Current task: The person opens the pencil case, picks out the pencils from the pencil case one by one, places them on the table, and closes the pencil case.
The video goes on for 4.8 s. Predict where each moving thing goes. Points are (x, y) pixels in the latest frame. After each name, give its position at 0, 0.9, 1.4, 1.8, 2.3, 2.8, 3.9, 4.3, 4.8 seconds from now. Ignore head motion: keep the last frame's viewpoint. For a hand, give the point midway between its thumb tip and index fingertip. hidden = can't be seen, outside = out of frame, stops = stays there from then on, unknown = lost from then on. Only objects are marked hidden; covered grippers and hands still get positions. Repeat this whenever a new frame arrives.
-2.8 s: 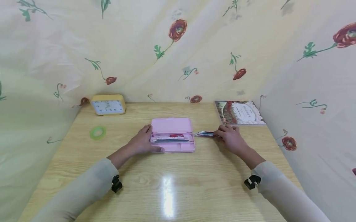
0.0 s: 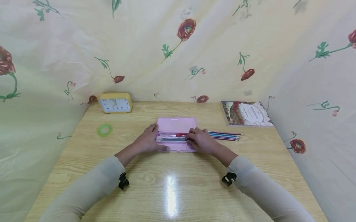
blue striped pencil: (175, 139) (175, 139) (175, 139) (179, 137) (193, 134) (217, 137) (221, 140) stops
right hand: (192, 142) (182, 142) (183, 141) (189, 138) (203, 135) (223, 138) (217, 138) (200, 140) (197, 141)

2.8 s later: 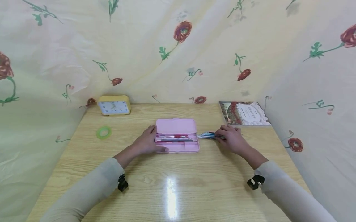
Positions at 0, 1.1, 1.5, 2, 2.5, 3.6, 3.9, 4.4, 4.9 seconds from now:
blue striped pencil: (174, 141) (174, 141) (174, 141) (175, 141) (178, 139) (174, 139) (179, 136) (190, 131) (207, 133)
right hand: (221, 138) (215, 138) (199, 140) (196, 142) (193, 139) (180, 139) (183, 137) (196, 132) (213, 133)

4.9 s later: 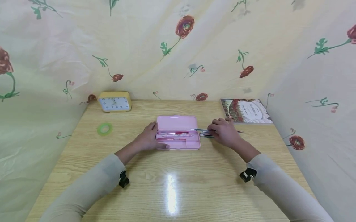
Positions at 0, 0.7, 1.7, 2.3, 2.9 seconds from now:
blue striped pencil: (209, 130) (219, 137) hidden (224, 140) (224, 140)
right hand: (215, 131) (226, 137) (210, 134) (194, 141) (190, 120)

